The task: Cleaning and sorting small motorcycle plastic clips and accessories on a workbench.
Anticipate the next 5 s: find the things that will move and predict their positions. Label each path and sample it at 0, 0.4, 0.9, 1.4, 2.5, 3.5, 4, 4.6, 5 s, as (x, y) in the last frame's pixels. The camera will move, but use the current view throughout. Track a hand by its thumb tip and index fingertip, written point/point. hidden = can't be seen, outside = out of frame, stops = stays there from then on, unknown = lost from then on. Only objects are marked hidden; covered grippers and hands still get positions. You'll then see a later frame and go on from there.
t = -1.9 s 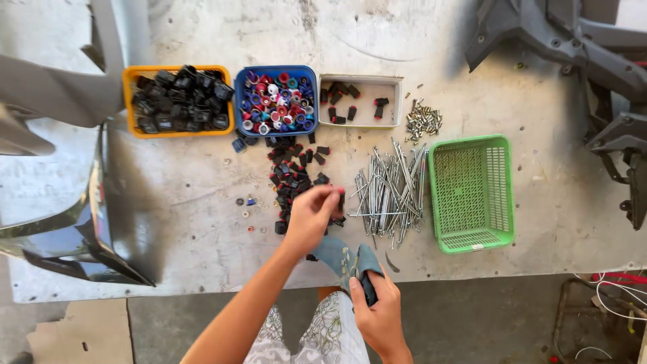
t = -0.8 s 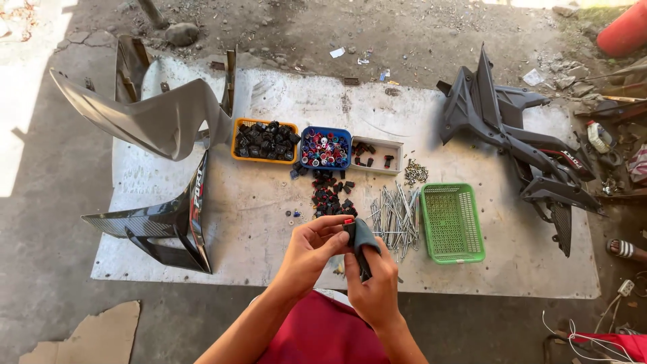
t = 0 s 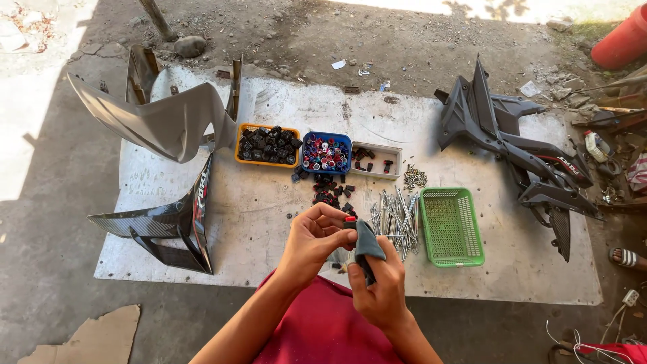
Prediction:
blue-grey cleaning cloth: (365, 247) (358, 243) (362, 237) (361, 237) (371, 242) (351, 272) (357, 274) (365, 218) (368, 237)
black clip with red tip: (350, 223) (345, 216) (349, 216) (348, 217) (349, 229) (377, 166) (383, 153) stops
left hand: (353, 238)/(344, 221) (344, 227)/(338, 218) (346, 229)/(342, 219) (346, 227)/(340, 220) (354, 238)/(348, 188) (349, 173)/(343, 169) (333, 194)/(335, 191) (352, 218)/(355, 207) (358, 228)/(366, 213)
right hand: (351, 265)/(352, 256) (346, 258)/(349, 250) (348, 252)/(351, 244) (349, 252)/(352, 246) (361, 258)/(362, 249) (351, 287)/(352, 283) (359, 294)/(360, 290) (353, 234)/(353, 226) (357, 246)/(350, 239)

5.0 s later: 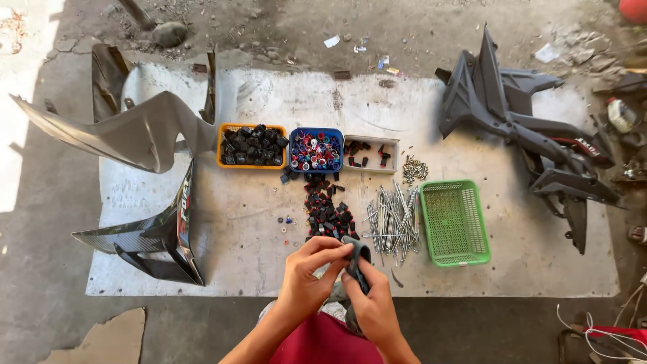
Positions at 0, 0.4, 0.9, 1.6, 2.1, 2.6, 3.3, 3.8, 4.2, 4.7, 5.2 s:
blue-grey cleaning cloth: (358, 267) (359, 287) (361, 297) (362, 299) (358, 283) (359, 286) (361, 283) (346, 300) (355, 282) (356, 251) (357, 248)
black clip with red tip: (349, 253) (344, 246) (352, 250) (353, 242) (344, 242) (349, 256) (350, 245) (335, 245) (344, 240) (339, 173) (392, 155)
left hand: (344, 263)/(352, 248) (343, 266)/(343, 244) (353, 274)/(355, 249) (347, 272)/(347, 242) (334, 271)/(323, 228) (334, 270)/(347, 240) (333, 270)/(332, 258) (337, 268)/(335, 247) (347, 254)/(347, 236) (343, 176)/(342, 170) (332, 197)/(334, 193)
right hand: (345, 278)/(339, 268) (352, 290)/(343, 274) (364, 285)/(351, 270) (360, 286)/(349, 262) (352, 295)/(349, 283) (355, 301)/(350, 286) (342, 303)/(345, 289) (361, 274)/(335, 258) (372, 252)/(351, 246) (359, 254)/(363, 243) (367, 250)/(363, 254)

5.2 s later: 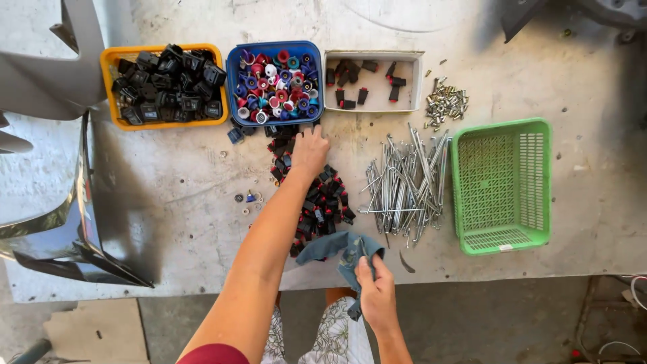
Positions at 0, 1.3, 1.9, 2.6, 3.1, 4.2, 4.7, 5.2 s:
blue-grey cleaning cloth: (347, 257) outside outside outside outside outside (336, 288) (344, 271)
black clip with red tip: hidden hidden hidden hidden hidden hidden (313, 127) (375, 66)
left hand: (316, 152)/(319, 147) outside outside outside unknown
right hand: (361, 262)/(355, 267) outside outside outside outside outside (340, 321)/(345, 314) (351, 288)/(353, 275)

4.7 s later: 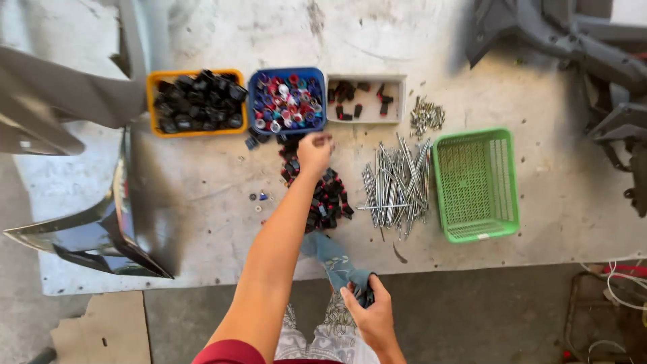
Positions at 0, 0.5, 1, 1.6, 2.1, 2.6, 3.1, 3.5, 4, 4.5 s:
blue-grey cleaning cloth: (341, 267) (348, 257) (334, 268) outside outside outside outside outside outside outside
black clip with red tip: (321, 141) (369, 79) stops
black clip with red tip: hidden hidden (318, 257) outside outside outside outside outside outside (269, 362)
left hand: (330, 142)/(327, 137) (331, 178)/(327, 171) (322, 261)/(329, 241) outside/(280, 344) outside outside outside outside outside (285, 307)/(281, 244)
right hand: (344, 293)/(349, 288) (353, 270)/(355, 261) (317, 296)/(320, 266) outside outside outside outside outside outside outside

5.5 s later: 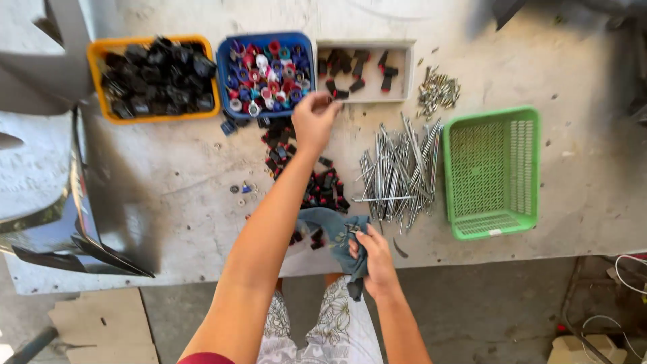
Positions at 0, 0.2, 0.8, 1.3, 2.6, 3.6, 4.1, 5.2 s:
blue-grey cleaning cloth: (344, 241) (338, 236) (352, 279) outside outside outside outside outside
black clip with red tip: hidden hidden (352, 246) (315, 315) (297, 336) (305, 358) (275, 360) (304, 328)
left hand: (337, 105)/(330, 99) (332, 139)/(332, 138) (345, 269)/(353, 256) outside outside outside outside outside
right hand: (358, 235)/(353, 232) (345, 241)/(341, 242) (341, 298)/(335, 277) outside outside outside outside outside

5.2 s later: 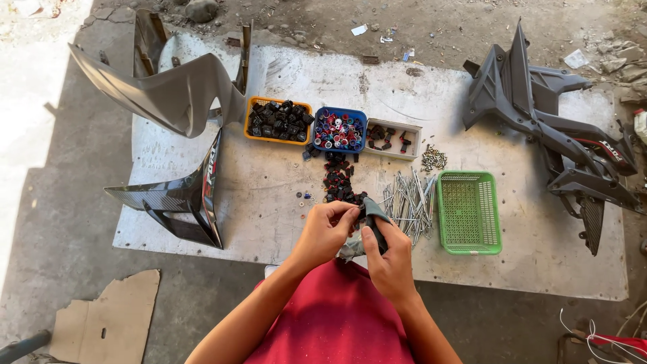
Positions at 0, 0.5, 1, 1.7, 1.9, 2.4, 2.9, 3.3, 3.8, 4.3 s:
blue-grey cleaning cloth: (368, 225) (360, 219) (367, 219) (366, 210) (356, 218) (349, 225) (339, 226) (345, 218) (347, 221) (353, 226)
black clip with red tip: (361, 211) (357, 164) (378, 122) hidden hidden hidden hidden hidden hidden hidden
black clip with red tip: hidden hidden hidden (364, 191) (348, 195) (357, 201) (346, 196) (342, 178) (352, 181) (352, 178)
left hand: (355, 212)/(363, 212) (356, 159)/(357, 163) (364, 181)/(355, 176) (361, 201)/(362, 194) (347, 206)/(344, 199) (353, 212)/(353, 203) (342, 210)/(343, 201) (341, 195)/(341, 182) (350, 196)/(352, 182) (343, 190)/(353, 171)
right hand: (367, 227)/(358, 222) (362, 220)/(362, 219) (375, 225)/(377, 224) (363, 213)/(358, 200) (352, 225)/(347, 212) (354, 222)/(342, 207) (344, 212)/(328, 205) (344, 218)/(332, 200) (352, 205)/(336, 191) (358, 204)/(339, 208)

